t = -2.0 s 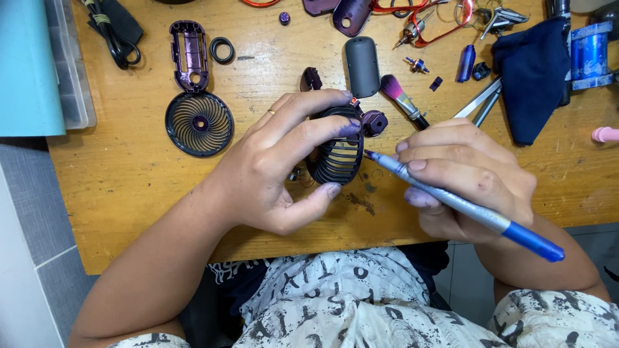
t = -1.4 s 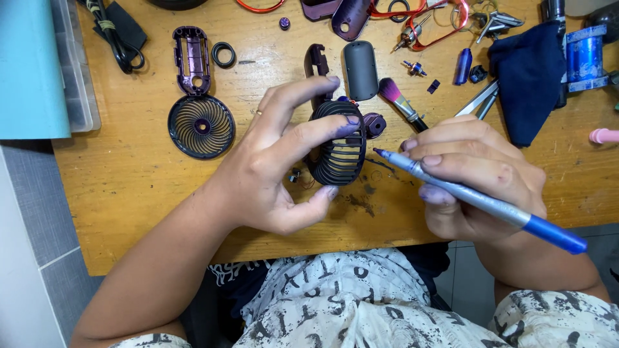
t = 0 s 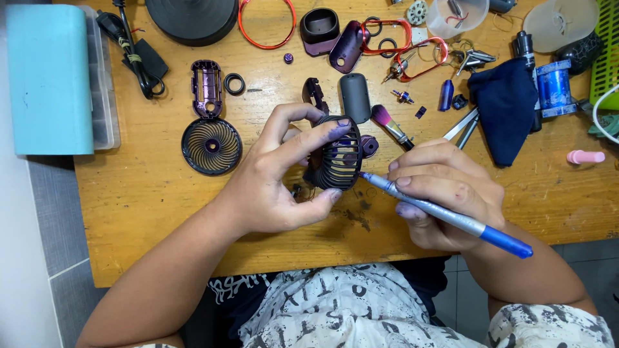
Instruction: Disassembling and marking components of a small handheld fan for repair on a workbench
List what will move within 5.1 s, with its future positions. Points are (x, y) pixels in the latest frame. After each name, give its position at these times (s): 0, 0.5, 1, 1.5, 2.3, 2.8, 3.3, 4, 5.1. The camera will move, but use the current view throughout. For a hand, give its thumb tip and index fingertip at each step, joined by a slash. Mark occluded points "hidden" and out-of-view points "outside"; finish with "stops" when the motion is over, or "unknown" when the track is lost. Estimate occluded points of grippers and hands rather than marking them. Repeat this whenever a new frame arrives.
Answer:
blue and silver marker pen: (445, 215) (450, 209) (451, 216) (457, 208) (453, 214) (455, 224) (451, 220) (453, 212) (457, 210)
left hand: (335, 193)/(341, 127) (334, 193)/(341, 130) (330, 200)/(343, 137) (334, 194)/(340, 136) (338, 194)/(340, 134) (337, 193)/(338, 133) (338, 194)/(341, 134) (335, 194)/(341, 139) (334, 194)/(343, 142)
right hand: (402, 205)/(399, 184) (406, 199)/(405, 180) (407, 205)/(406, 186) (414, 199)/(414, 180) (408, 207)/(405, 186) (406, 218)/(402, 194) (402, 209)/(400, 189) (407, 201)/(403, 182) (409, 198)/(407, 177)

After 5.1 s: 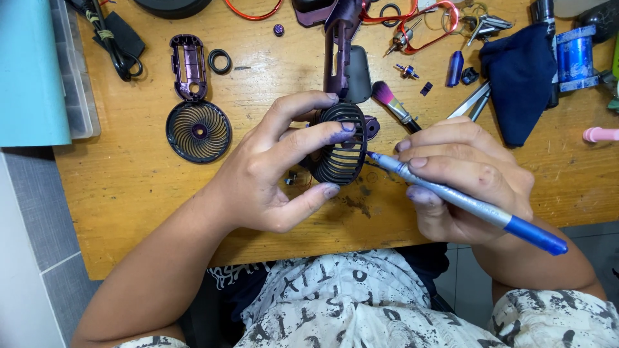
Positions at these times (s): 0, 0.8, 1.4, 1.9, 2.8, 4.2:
left hand: (333, 184)/(342, 128) (334, 184)/(338, 118) (334, 184)/(336, 115) (333, 184)/(338, 116) (335, 188)/(341, 124) (336, 185)/(346, 137)

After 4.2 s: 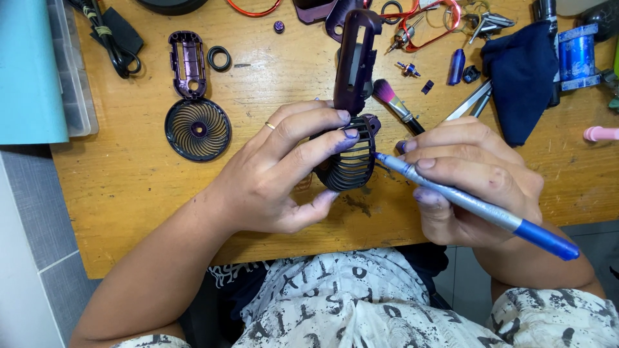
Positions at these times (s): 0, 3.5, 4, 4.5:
purple fan housing with grille and handle: (352, 145) (353, 142) (346, 138) (347, 131)
left hand: (337, 184)/(348, 136) (351, 187)/(340, 118) (348, 188)/(335, 118) (346, 184)/(335, 119)

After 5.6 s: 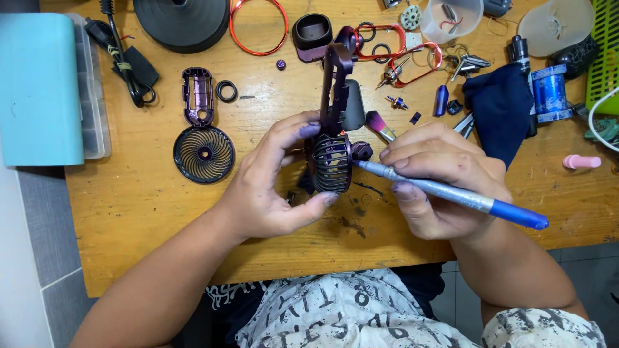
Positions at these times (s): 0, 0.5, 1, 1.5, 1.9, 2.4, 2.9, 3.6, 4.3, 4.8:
blue and silver marker pen: (450, 193) (456, 201) (457, 201) (456, 195) (461, 195) (463, 193) (458, 194) (451, 197) (458, 197) (465, 193)
purple fan housing with grille and handle: (333, 147) (335, 149) (335, 154) stops
left hand: (331, 198)/(314, 126) (333, 198)/(315, 128) (333, 198)/(315, 126) (334, 199)/(317, 129) (335, 199)/(320, 131) (335, 199)/(323, 133) (335, 202)/(323, 136) (334, 200)/(324, 136) (334, 200)/(324, 136) (333, 197)/(322, 131)

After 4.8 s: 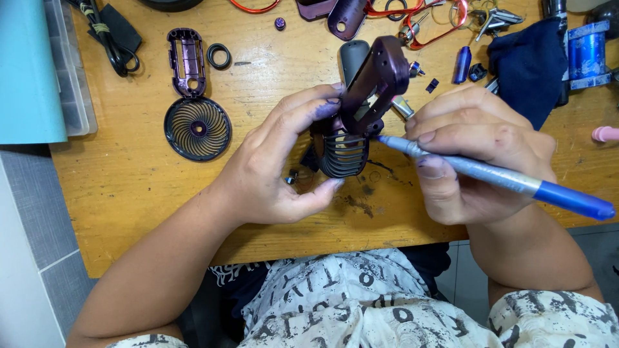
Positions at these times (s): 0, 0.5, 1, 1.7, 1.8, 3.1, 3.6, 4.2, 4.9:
blue and silver marker pen: (494, 175) (479, 185) (479, 184) (503, 176) (512, 171) (440, 116) (424, 134) (402, 141) (471, 171)
purple fan housing with grille and handle: (348, 131) (344, 131) (343, 132) (336, 123) (320, 112) (310, 129) (306, 103) (297, 106) (310, 60)
left hand: (340, 177)/(330, 102) (338, 175)/(325, 98) (338, 175)/(325, 97) (334, 173)/(318, 84) (308, 159)/(316, 80) (259, 85)/(339, 116) (343, 157)/(358, 128) (338, 143)/(353, 96) (303, 120)/(340, 112)
right hand: (424, 153)/(422, 144) (411, 166)/(410, 154) (411, 165)/(411, 152) (435, 165)/(429, 152) (456, 156)/(453, 137) (379, 150)/(415, 100) (356, 148)/(400, 122) (351, 153)/(385, 130) (438, 167)/(430, 128)

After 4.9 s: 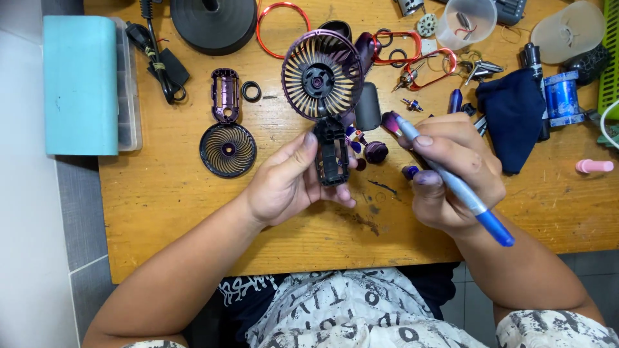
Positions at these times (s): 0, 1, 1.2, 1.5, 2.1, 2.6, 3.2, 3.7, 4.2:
blue and silver marker pen: (452, 180) (425, 110) (408, 102) (413, 98) (417, 145) (411, 148) (432, 95) (450, 109) (465, 111)
dark gray oblong cover: (367, 106) (367, 106) (370, 104) (370, 107) (347, 140) (363, 157) (391, 98) (378, 120) (378, 120)
left hand: (314, 141)/(345, 137) (301, 119)/(308, 129) (310, 130)/(312, 121) (313, 133)/(312, 109) (333, 158)/(340, 138) (346, 174)/(356, 157) (301, 138)/(322, 118) (355, 119)/(365, 111) (358, 78)/(351, 77)
right hand: (425, 176)/(418, 146) (404, 112)/(402, 99) (372, 118)/(394, 95) (385, 106)/(397, 92) (377, 156)/(398, 148) (365, 171)/(391, 135) (413, 97)/(416, 87) (424, 97)/(433, 97) (436, 101)/(443, 99)

